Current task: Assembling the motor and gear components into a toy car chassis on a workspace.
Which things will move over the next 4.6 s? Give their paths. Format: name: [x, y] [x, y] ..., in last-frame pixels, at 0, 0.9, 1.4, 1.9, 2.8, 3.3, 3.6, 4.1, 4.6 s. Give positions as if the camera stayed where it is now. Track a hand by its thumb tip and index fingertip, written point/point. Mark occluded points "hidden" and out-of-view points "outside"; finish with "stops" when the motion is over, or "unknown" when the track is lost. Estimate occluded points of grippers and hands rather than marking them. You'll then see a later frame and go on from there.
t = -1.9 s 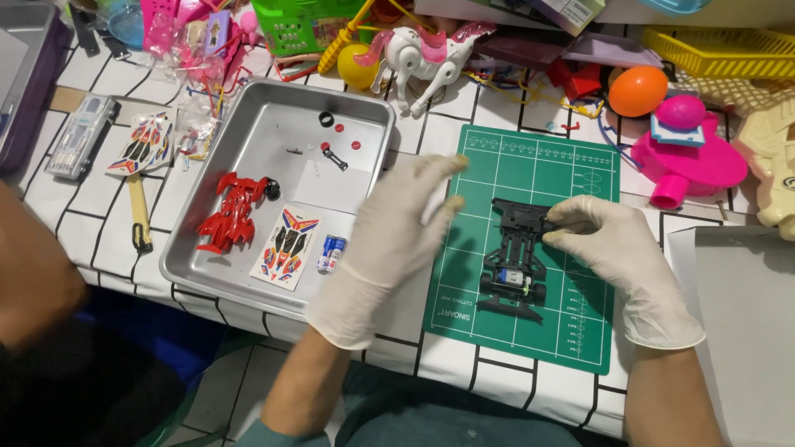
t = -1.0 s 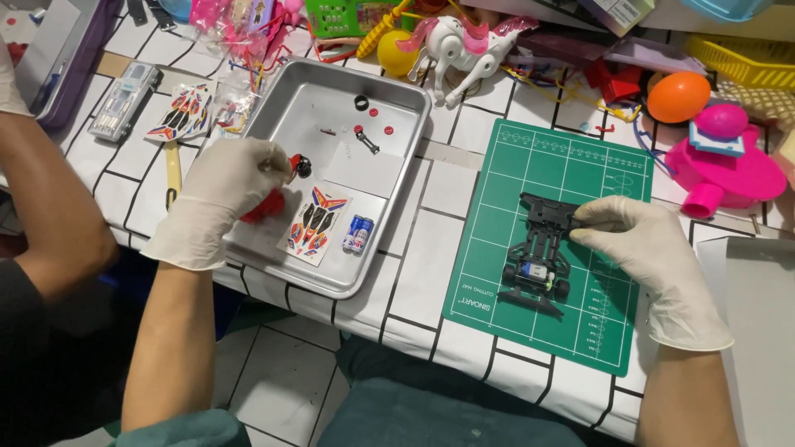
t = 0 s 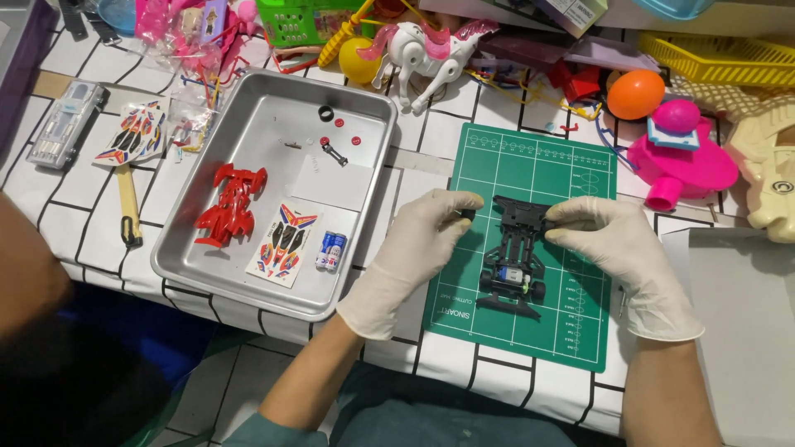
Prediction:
left hand: [465, 222]/[480, 201] [487, 229]/[496, 212] [486, 228]/[494, 212] [485, 228]/[495, 212] [490, 236]/[494, 214] [487, 238]/[494, 215] [489, 232]/[494, 208] [492, 234]/[497, 215] [490, 238]/[495, 219]

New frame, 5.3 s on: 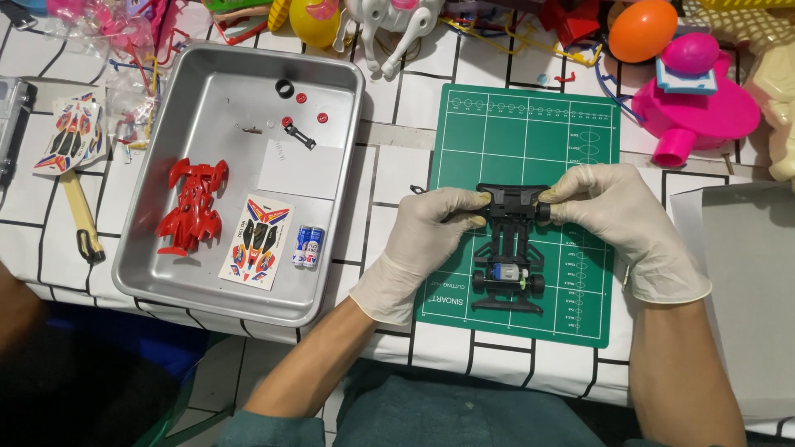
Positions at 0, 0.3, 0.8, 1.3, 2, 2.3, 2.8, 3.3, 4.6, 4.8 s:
black rubber tire ring: [284, 88] [284, 88] [284, 88] [284, 88] [284, 88] [284, 88] [284, 88] hidden [472, 197] [472, 199]
left hand: [483, 222]/[483, 200] [483, 221]/[483, 200] [483, 217]/[485, 195] [480, 218]/[484, 197] [482, 219]/[483, 198] [481, 220]/[485, 198] [399, 166]/[390, 139] [294, 91]/[288, 86] [469, 208]/[472, 186] [469, 212]/[472, 188]
right hand: [545, 213]/[548, 205] [544, 215]/[549, 205] [541, 214]/[547, 205] [543, 215]/[548, 207] [541, 216]/[543, 209] [542, 216]/[545, 209] [551, 212]/[537, 198] [542, 228]/[539, 199] [543, 216]/[536, 190] [540, 215]/[535, 187]

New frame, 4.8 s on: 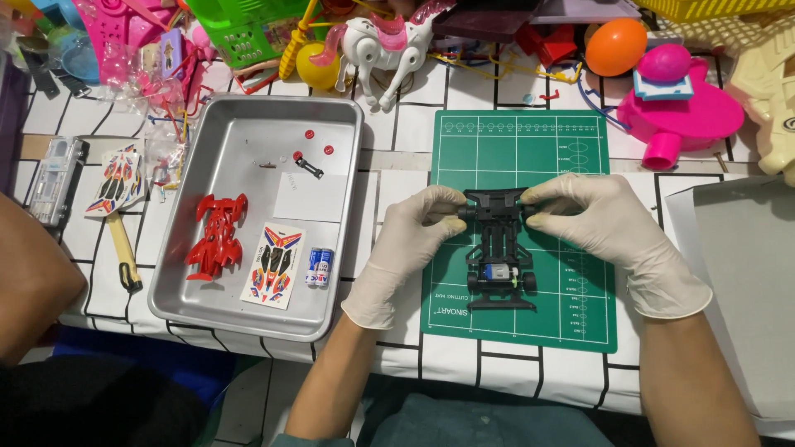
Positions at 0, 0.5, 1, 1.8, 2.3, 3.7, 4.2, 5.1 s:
black toy car chassis with motor: [498, 247] [509, 252] [517, 260] [519, 269] [516, 270] [517, 263] [512, 264] [509, 267]
black rubber tire ring: [465, 214] [472, 220] [477, 224] [484, 230] [480, 232] [482, 225] [482, 222] [479, 229]
left hand: [464, 226]/[465, 204] [475, 232]/[474, 213] [486, 233]/[478, 220] [489, 234]/[481, 222] [490, 235]/[477, 225] [489, 227]/[485, 218] [493, 226]/[485, 210] [487, 231]/[479, 216]
right hand: [530, 225]/[523, 198] [528, 220]/[523, 196] [509, 226]/[507, 213] [489, 240]/[491, 221] [488, 238]/[488, 227] [488, 230]/[483, 209] [488, 227]/[486, 206] [483, 233]/[483, 213]

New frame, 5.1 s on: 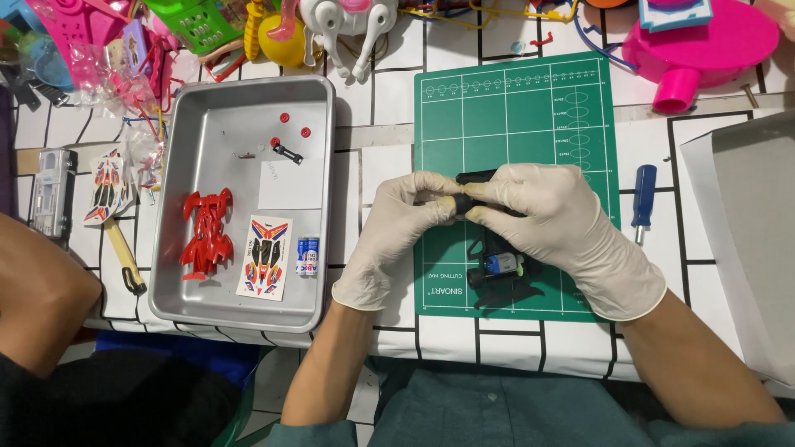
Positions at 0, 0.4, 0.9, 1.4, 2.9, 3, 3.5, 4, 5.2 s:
black rubber tire ring: [462, 204] [461, 203] [460, 205] [466, 205] [463, 205] [462, 209] [465, 211] [461, 214] [467, 220]
left hand: [472, 205]/[464, 189] [471, 203]/[465, 187] [468, 213]/[458, 190] [471, 205]/[463, 191] [472, 214]/[466, 193] [474, 218]/[464, 196] [473, 208]/[469, 197] [467, 207]/[463, 198] [478, 226]/[469, 199]
right hand: [466, 208]/[463, 186] [465, 206]/[462, 185] [462, 205]/[461, 193] [475, 207]/[471, 190] [473, 204]/[471, 192] [471, 210]/[470, 196] [471, 209]/[471, 200] [468, 214]/[468, 204] [475, 219]/[475, 215]

